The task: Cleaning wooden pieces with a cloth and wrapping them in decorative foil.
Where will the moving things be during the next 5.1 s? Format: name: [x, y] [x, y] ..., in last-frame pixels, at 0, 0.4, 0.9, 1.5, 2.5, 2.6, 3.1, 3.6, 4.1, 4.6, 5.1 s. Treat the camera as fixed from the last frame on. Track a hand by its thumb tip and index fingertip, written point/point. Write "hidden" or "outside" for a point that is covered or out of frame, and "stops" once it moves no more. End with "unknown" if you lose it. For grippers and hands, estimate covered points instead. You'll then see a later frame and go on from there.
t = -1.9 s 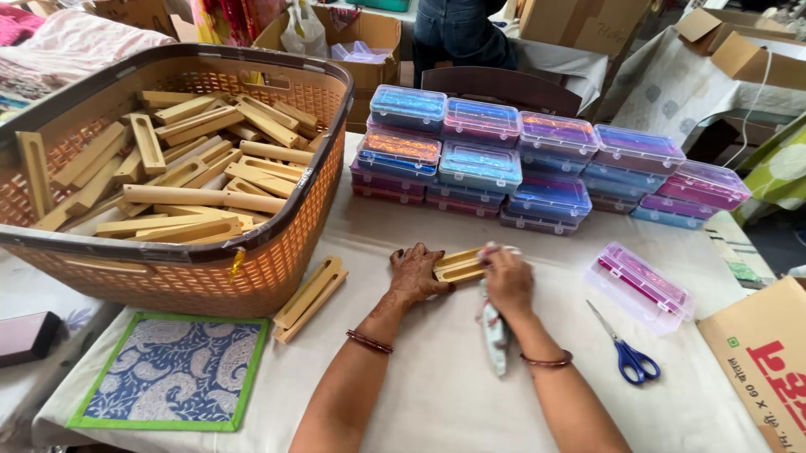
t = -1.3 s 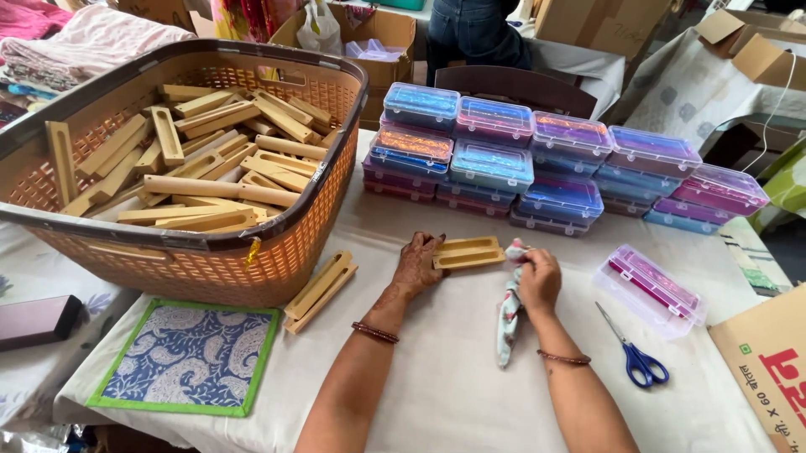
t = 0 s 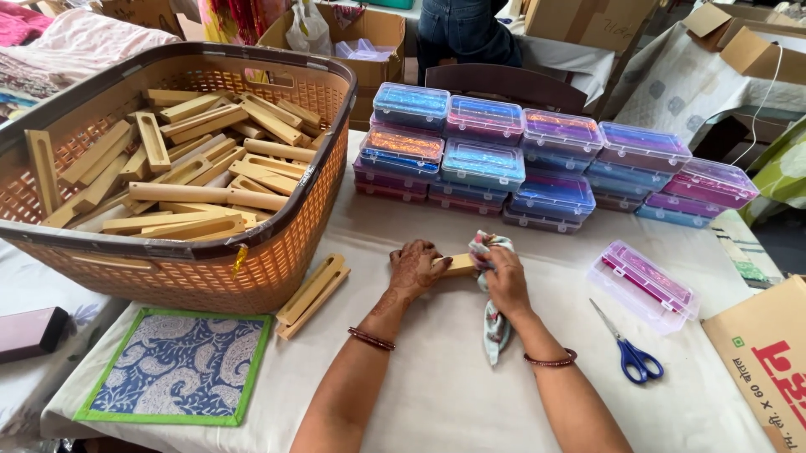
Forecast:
pair of slotted wooden pieces: [463, 264] [472, 265] [463, 261] [464, 259] [464, 269] [465, 271] [475, 240] [480, 271] [458, 238] [470, 293] [484, 249]
light blue floral cloth: [491, 299] [507, 275] [495, 258] [498, 249] [495, 252] [494, 252] [511, 260] [522, 241] [473, 262] [492, 263] [448, 268]
left hand: [448, 262]/[441, 257] [457, 281]/[459, 242] [451, 285]/[443, 227] [454, 283]/[439, 221] [458, 284]/[465, 242] [464, 283]/[469, 245] [462, 257]/[466, 240] [470, 265]/[479, 265] [437, 246]/[446, 234] [472, 275]/[487, 271] [453, 248]/[473, 250]
right hand: [487, 270]/[482, 254] [515, 249]/[518, 233] [472, 269]/[490, 245] [468, 271]/[491, 237] [475, 271]/[484, 253] [476, 273]/[481, 254] [515, 250]/[516, 232] [512, 243]/[522, 217] [475, 274]/[473, 262] [487, 268]/[499, 242] [440, 290]/[443, 260]

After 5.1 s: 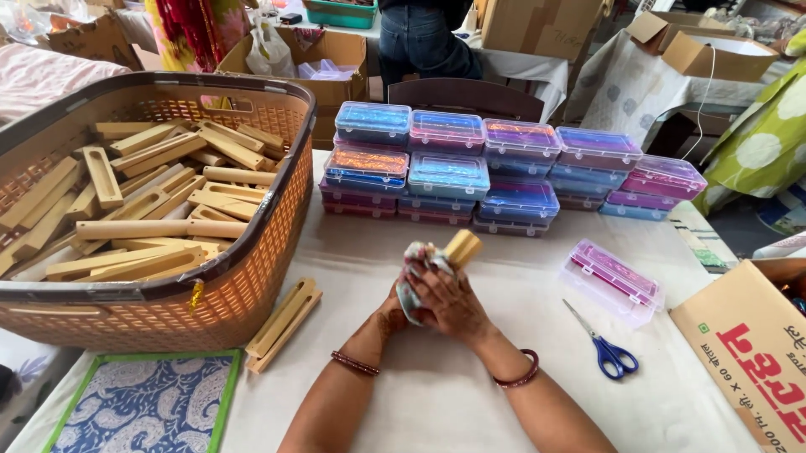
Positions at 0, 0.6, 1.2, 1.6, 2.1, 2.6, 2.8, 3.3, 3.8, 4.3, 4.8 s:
pair of slotted wooden pieces: [453, 255] [445, 269] [454, 273] [448, 277] [455, 271] [468, 267] [439, 279] [464, 268] [452, 272] [449, 275] [445, 254]
light blue floral cloth: [417, 278] [510, 244] [490, 239] [473, 253] [445, 265] [432, 268] [457, 259] [429, 277] [481, 246] [469, 258] [491, 239]
left hand: [423, 257]/[443, 257] [442, 283]/[438, 253] [440, 299]/[433, 274] [438, 302]/[428, 279] [431, 297]/[426, 276] [434, 293]/[427, 255] [435, 302]/[419, 244] [436, 298]/[419, 238] [439, 300]/[425, 241] [440, 295]/[440, 263] [433, 257]/[438, 251]
right hand: [411, 301]/[411, 271] [509, 252]/[517, 231] [494, 260]/[491, 241] [463, 273]/[466, 250] [447, 280]/[441, 279] [432, 284]/[429, 274] [446, 272]/[451, 255] [436, 300]/[430, 281] [482, 263]/[477, 258] [462, 264]/[473, 252] [485, 256]/[494, 239]

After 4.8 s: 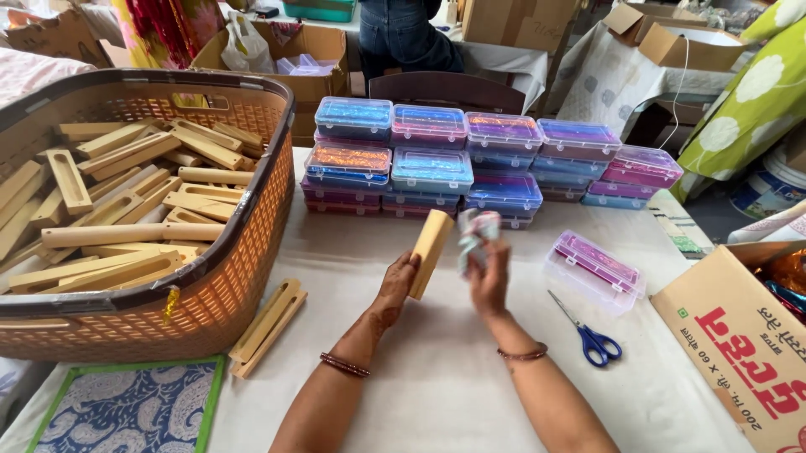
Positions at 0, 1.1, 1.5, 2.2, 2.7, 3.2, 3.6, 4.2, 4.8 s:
pair of slotted wooden pieces: [429, 253] [435, 289] [434, 245] [425, 260] [418, 272] [432, 285] [426, 306] [425, 295] [424, 281]
light blue floral cloth: [475, 237] [466, 246] [407, 276] [438, 255] [431, 270] [469, 245] [441, 256] [432, 266] [437, 258]
left hand: [418, 256]/[423, 250] [424, 277]/[436, 276] [412, 266]/[425, 264] [425, 289]/[426, 272] [411, 261]/[412, 250] [433, 273]/[438, 262] [431, 275]/[440, 267] [430, 301]/[429, 268] [419, 302]/[409, 234]
right hand: [470, 253]/[478, 237] [450, 265]/[458, 239] [400, 306]/[399, 279] [439, 267]/[442, 244] [433, 276]/[440, 268] [469, 253]/[471, 236] [423, 284]/[429, 255] [431, 274]/[436, 253] [436, 272]/[442, 247]

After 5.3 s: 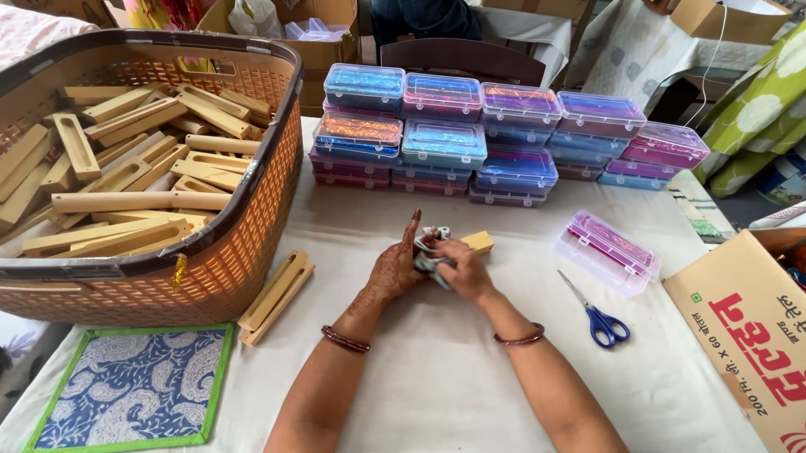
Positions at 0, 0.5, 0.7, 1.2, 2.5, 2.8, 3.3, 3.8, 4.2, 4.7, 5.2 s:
pair of slotted wooden pieces: [463, 247] [434, 257] [432, 258] hidden [438, 257] [435, 256] [472, 244] [455, 254] [434, 258] [470, 243] [444, 258]
light blue floral cloth: [431, 254] [445, 231] [436, 241] [454, 242] [447, 223] [447, 241] [430, 256] [492, 231] [451, 246] [435, 256] [457, 253]
left hand: [433, 276]/[415, 210] [432, 281]/[416, 214] [430, 279]/[417, 213] [428, 277]/[412, 210] [433, 279]/[414, 210] [432, 280]/[415, 211] [426, 275]/[416, 213] [437, 283]/[419, 213] [431, 279]/[417, 211] [429, 279]/[418, 212] [441, 270]/[447, 236]
right hand: [438, 264]/[432, 254] [456, 242]/[453, 230] [430, 248]/[436, 229] [434, 261]/[433, 242] [454, 239]/[454, 231] [439, 248]/[444, 230] [425, 263]/[429, 253] [491, 230]/[499, 223] [446, 249]/[450, 234] [441, 244]/[441, 231] [454, 250]/[458, 236]

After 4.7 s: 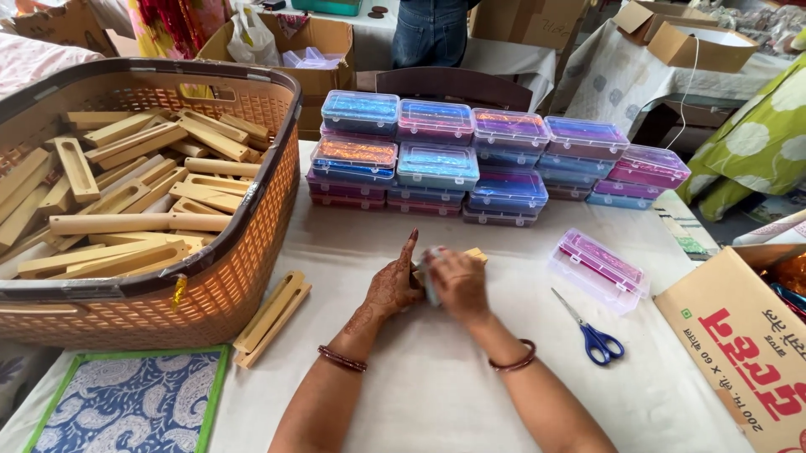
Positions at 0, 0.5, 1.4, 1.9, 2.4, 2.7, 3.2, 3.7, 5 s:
pair of slotted wooden pieces: [463, 260] [438, 275] [441, 268] [435, 281] [432, 272] [428, 271] [442, 269] [438, 268] [463, 250]
light blue floral cloth: [429, 273] [450, 270] [480, 242] [466, 245] [450, 257] [431, 259] [476, 253] [454, 258] [430, 270]
left hand: [423, 295]/[412, 230] [435, 287]/[440, 254] [426, 266]/[435, 259] [432, 274]/[442, 268] [429, 295]/[425, 258] [425, 290]/[420, 261] [434, 293]/[418, 235] [427, 292]/[419, 230] [426, 270]/[437, 267]
right hand: [434, 261]/[435, 249] [448, 267]/[451, 254] [486, 244]/[491, 225] [453, 256]/[463, 231] [444, 260]/[450, 245] [430, 267]/[432, 253] [479, 256]/[481, 249] [461, 260]/[458, 246] [415, 293]/[417, 260]

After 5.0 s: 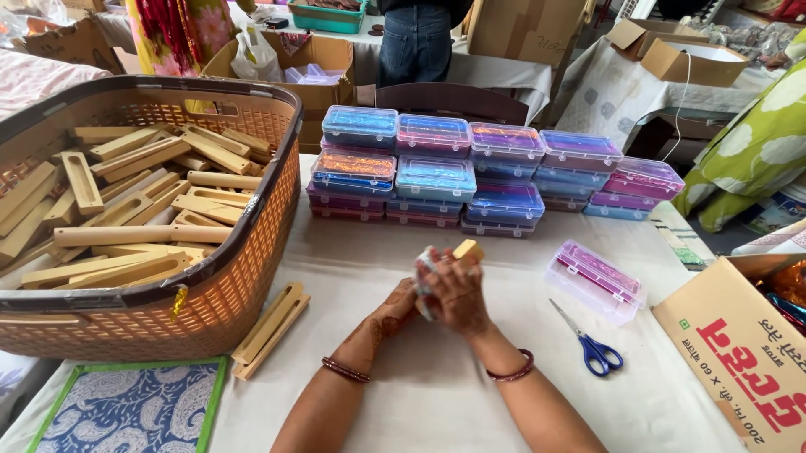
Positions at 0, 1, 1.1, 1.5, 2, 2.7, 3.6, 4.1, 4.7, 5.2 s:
pair of slotted wooden pieces: [461, 257] [440, 282] [426, 287] [440, 280] [426, 285] [426, 287] [444, 282] [437, 283] [436, 250] [452, 274]
light blue floral cloth: [427, 277] [467, 254] [436, 264] [467, 261] [437, 276] [439, 281] [475, 264] [455, 271] [447, 261] [493, 257]
left hand: [424, 277]/[436, 274] [429, 309]/[419, 248] [431, 303]/[418, 245] [430, 307]/[412, 238] [425, 306]/[406, 237] [424, 306]/[405, 238] [431, 306]/[408, 238] [423, 305]/[419, 243] [415, 263]/[428, 257] [431, 280]/[440, 270]
right hand: [413, 299]/[414, 267] [463, 260]/[467, 246] [440, 268]/[441, 252] [465, 263]/[465, 251] [428, 277]/[428, 262] [437, 277]/[437, 264] [478, 261]/[476, 251] [447, 269]/[452, 258] [449, 274]/[452, 248] [499, 252]/[498, 234]

